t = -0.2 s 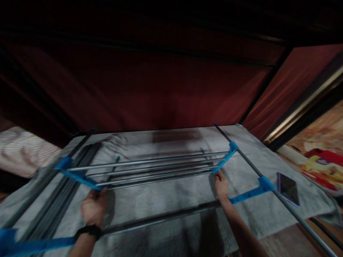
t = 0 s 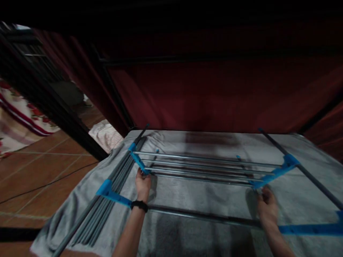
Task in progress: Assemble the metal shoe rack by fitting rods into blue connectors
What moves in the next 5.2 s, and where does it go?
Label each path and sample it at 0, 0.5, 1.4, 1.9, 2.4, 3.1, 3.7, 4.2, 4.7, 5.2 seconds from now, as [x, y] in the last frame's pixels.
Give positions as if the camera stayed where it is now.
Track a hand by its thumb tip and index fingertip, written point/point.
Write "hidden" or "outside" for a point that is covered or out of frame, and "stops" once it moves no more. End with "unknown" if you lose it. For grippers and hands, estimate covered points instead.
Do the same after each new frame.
metal shoe rack with blue connectors: [198, 175] [192, 173] [191, 172] [192, 172] [195, 173] [199, 173] [200, 173] [196, 170] [203, 168] [203, 169]
right hand: [257, 194]/[259, 189] [207, 174]/[201, 165] [203, 170]/[198, 166] [204, 171]/[198, 166] [200, 169]/[195, 164] [198, 168]/[196, 165] [247, 178]/[239, 165] [295, 167]/[296, 162] [296, 166]/[286, 159] [285, 166]/[284, 160]

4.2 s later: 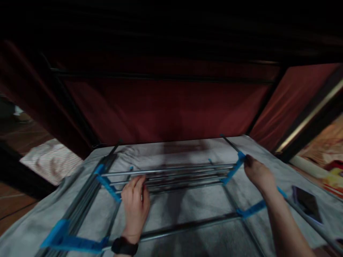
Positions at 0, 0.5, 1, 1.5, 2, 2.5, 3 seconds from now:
metal shoe rack with blue connectors: [174, 182] [180, 178] [181, 179] stops
left hand: [146, 186]/[147, 176] [186, 169]/[190, 166] stops
right hand: [246, 162]/[246, 158] [246, 162]/[240, 157] [240, 163]/[239, 158] [237, 150]/[238, 156] [233, 153]/[235, 156] [233, 152]/[233, 156] [230, 153]/[233, 157]

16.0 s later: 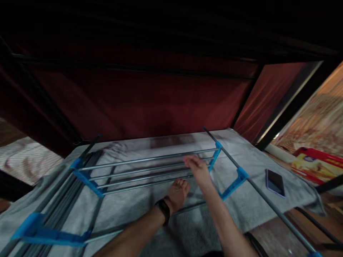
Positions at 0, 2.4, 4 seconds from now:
left hand: [183, 193]/[186, 190] [170, 184]/[179, 179] [165, 187]/[170, 186]
right hand: [190, 159]/[187, 158] [201, 173]/[205, 170] [199, 180]/[199, 175]

